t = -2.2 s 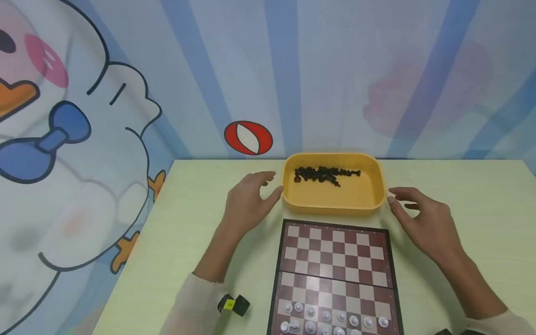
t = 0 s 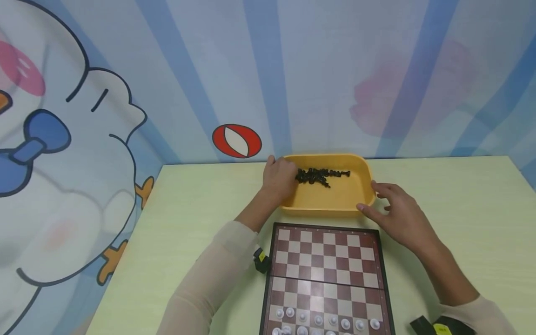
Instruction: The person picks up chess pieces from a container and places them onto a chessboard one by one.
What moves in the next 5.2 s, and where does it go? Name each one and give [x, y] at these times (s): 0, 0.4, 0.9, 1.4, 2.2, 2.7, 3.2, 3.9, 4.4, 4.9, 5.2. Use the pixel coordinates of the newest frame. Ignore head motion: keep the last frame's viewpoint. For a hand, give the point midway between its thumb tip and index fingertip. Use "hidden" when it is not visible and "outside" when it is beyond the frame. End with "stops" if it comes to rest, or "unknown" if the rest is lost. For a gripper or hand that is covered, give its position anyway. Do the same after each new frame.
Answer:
black chess pawn: hidden hidden hidden [292, 184] [286, 219] [283, 233] [283, 241] stops
left hand: [290, 180] [288, 177] [293, 177] [289, 184] [285, 214] [281, 226] [283, 236] [282, 239] [282, 233] [280, 214] [279, 204]

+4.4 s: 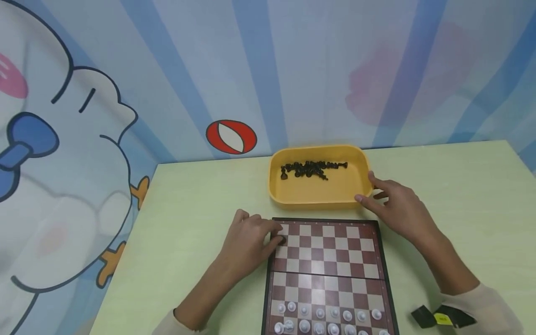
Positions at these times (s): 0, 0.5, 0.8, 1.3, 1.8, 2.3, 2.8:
left hand: [280, 229] [278, 210] [276, 200] [275, 184] [276, 176] [278, 172] [288, 165]

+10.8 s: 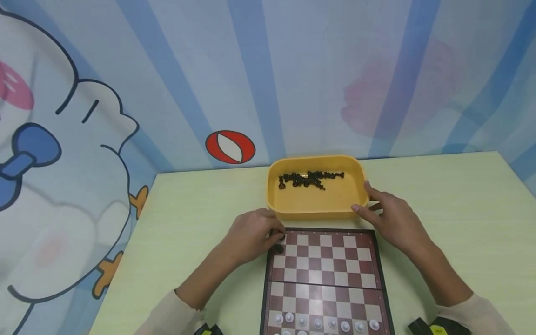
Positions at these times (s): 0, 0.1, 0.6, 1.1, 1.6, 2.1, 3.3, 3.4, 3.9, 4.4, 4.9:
left hand: [281, 228] [282, 229] [281, 229] [281, 229] [282, 227] [282, 217] [280, 188] [280, 186] [277, 179] [278, 176] [285, 176]

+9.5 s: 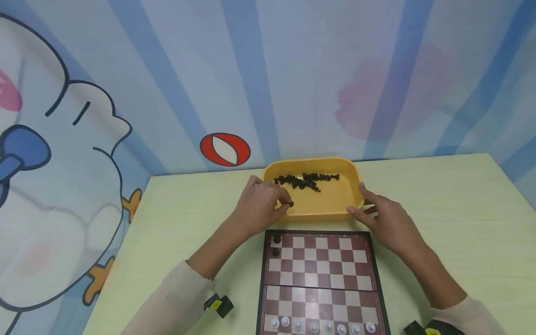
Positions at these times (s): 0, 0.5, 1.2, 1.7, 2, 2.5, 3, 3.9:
black chess pawn: [291, 204] [290, 212] [291, 230] [291, 244] [290, 249] stops
left hand: [287, 202] [287, 209] [289, 225] [290, 234] [288, 241] stops

